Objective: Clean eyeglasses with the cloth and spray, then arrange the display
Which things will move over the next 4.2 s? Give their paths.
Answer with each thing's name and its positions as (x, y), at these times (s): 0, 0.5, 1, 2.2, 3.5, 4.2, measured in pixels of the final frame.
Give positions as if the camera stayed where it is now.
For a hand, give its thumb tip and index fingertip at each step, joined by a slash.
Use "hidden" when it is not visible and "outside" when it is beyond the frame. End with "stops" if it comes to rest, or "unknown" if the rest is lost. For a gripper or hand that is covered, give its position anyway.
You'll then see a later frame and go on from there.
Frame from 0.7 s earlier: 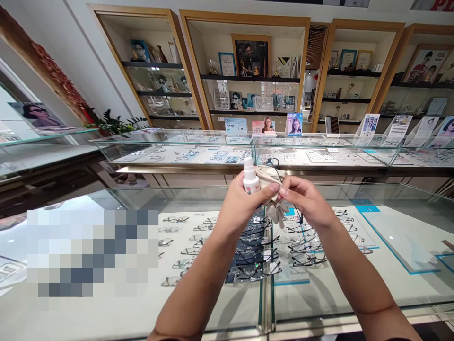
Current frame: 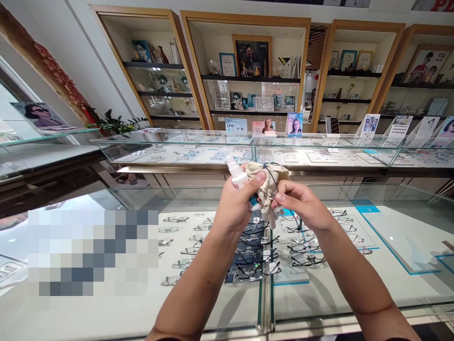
small white spray bottle: (241, 180) (244, 183) (242, 180) hidden outside hidden
beige cleaning cloth: (268, 187) (270, 181) (271, 190) hidden outside hidden
dark half-rim eyeglasses: (275, 181) (277, 181) (288, 181) (302, 239) outside outside
left hand: (268, 171)/(258, 174) (277, 179)/(260, 173) (269, 169)/(257, 175) unknown
right hand: (275, 194)/(281, 204) (278, 195)/(277, 205) (292, 175)/(292, 190) (302, 241)/(307, 250) outside outside/(329, 332)

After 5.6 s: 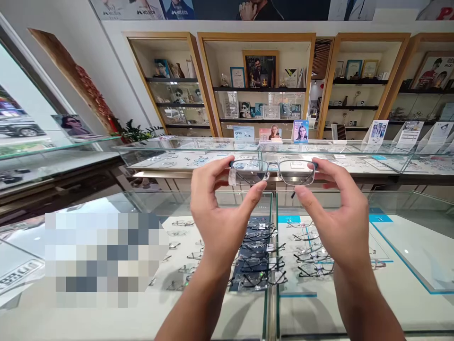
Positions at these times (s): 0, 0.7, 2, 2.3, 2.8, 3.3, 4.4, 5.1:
dark half-rim eyeglasses: (273, 171) (277, 166) (276, 164) (272, 164) (272, 165) (272, 166) (267, 165) (275, 163)
left hand: (263, 181)/(236, 157) (266, 178)/(240, 153) (264, 176)/(238, 152) (264, 176)/(235, 153) (270, 180)/(237, 155) (275, 183)/(234, 160) (259, 174)/(231, 152) (256, 176)/(243, 153)
right hand: (298, 186)/(309, 160) (302, 180)/(310, 155) (304, 178)/(309, 148) (298, 177)/(303, 149) (292, 177)/(302, 149) (287, 177)/(301, 150) (293, 174)/(297, 150) (297, 174)/(304, 151)

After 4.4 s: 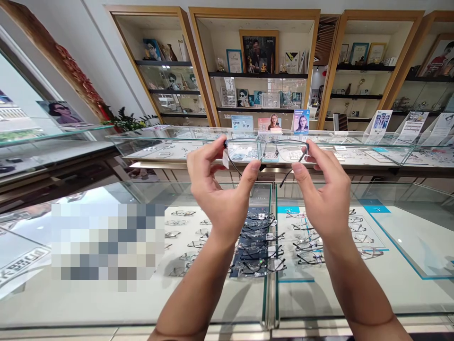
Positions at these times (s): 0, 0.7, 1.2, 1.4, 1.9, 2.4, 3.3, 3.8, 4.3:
dark half-rim eyeglasses: (267, 152) (275, 150) (277, 150) (278, 150) (273, 150) (278, 150) (273, 149) (270, 151) (276, 157)
left hand: (258, 161)/(227, 137) (255, 164)/(241, 139) (256, 164)/(244, 141) (256, 165)/(244, 141) (256, 166)/(238, 138) (257, 167)/(243, 139) (258, 159)/(236, 138) (260, 166)/(221, 135) (264, 169)/(228, 136)
right hand: (294, 162)/(299, 136) (299, 162)/(307, 138) (298, 164)/(308, 139) (297, 164)/(307, 139) (294, 165)/(305, 136) (296, 164)/(310, 135) (295, 165)/(303, 128) (320, 152)/(311, 138) (328, 149)/(315, 148)

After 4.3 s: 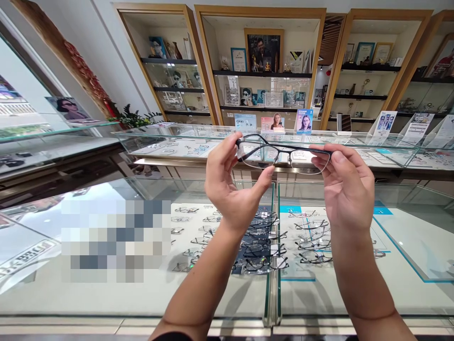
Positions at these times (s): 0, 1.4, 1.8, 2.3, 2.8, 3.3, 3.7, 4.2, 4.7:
dark half-rim eyeglasses: (282, 156) (280, 159) (294, 170) (249, 185) (232, 202) (233, 212) (238, 213) hidden hidden
left hand: (269, 168)/(236, 135) (261, 162)/(243, 143) (275, 163)/(279, 168) (251, 185)/(260, 194) (187, 254)/(184, 256) (191, 250)/(187, 254) (194, 250)/(191, 253) (199, 246)/(195, 250) (194, 236)/(191, 246)
right hand: (334, 150)/(322, 149) (325, 156)/(307, 150) (285, 183)/(283, 159) (252, 202)/(251, 191) (240, 209)/(241, 207) (236, 211)/(240, 215) (240, 204)/(244, 211) (238, 202)/(240, 210) (251, 187)/(247, 185)

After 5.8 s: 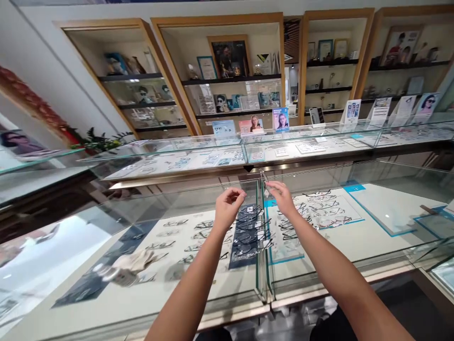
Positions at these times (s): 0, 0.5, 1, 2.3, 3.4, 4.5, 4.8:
thin light metal eyeglasses: (265, 182) (260, 186) (248, 195) (249, 194) (248, 195) (265, 193) (266, 198)
left hand: (246, 193)/(241, 197) (246, 200)/(243, 203) (248, 199)/(244, 202) (245, 199)/(243, 202) (251, 197)/(249, 201) (239, 191)/(235, 194) (257, 202)/(253, 207)
right hand: (269, 189)/(263, 186) (263, 197)/(254, 193) (257, 203)/(247, 201) (258, 204)/(249, 200) (258, 203)/(252, 200) (265, 195)/(269, 198) (265, 193)/(267, 195)

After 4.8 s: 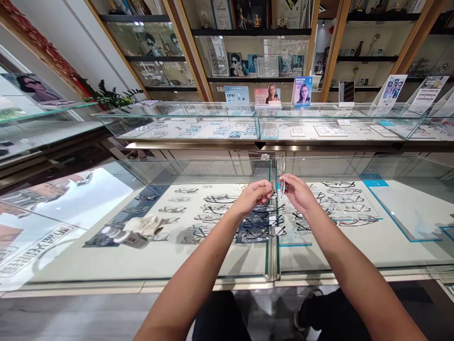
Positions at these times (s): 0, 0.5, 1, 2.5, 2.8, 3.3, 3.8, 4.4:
small white spray bottle: (126, 238) (126, 238) (126, 238) (126, 238) (126, 238) (140, 223) (178, 191) (252, 178)
thin light metal eyeglasses: (281, 182) (276, 179) (275, 179) (301, 161) (303, 156) (300, 157) (297, 161) (275, 180)
left hand: (272, 185)/(265, 189) (277, 192)/(272, 195) (278, 192)/(269, 196) (269, 182)/(261, 187) (193, 214)/(189, 224) (155, 218)/(140, 220) (184, 180)/(189, 182) (252, 168)/(257, 180)
right hand: (281, 176)/(282, 179) (277, 179)/(278, 183) (276, 179)/(278, 184) (299, 164)/(297, 168) (298, 161)/(300, 164) (299, 160)/(302, 161) (297, 164)/(300, 166) (277, 179)/(281, 183)

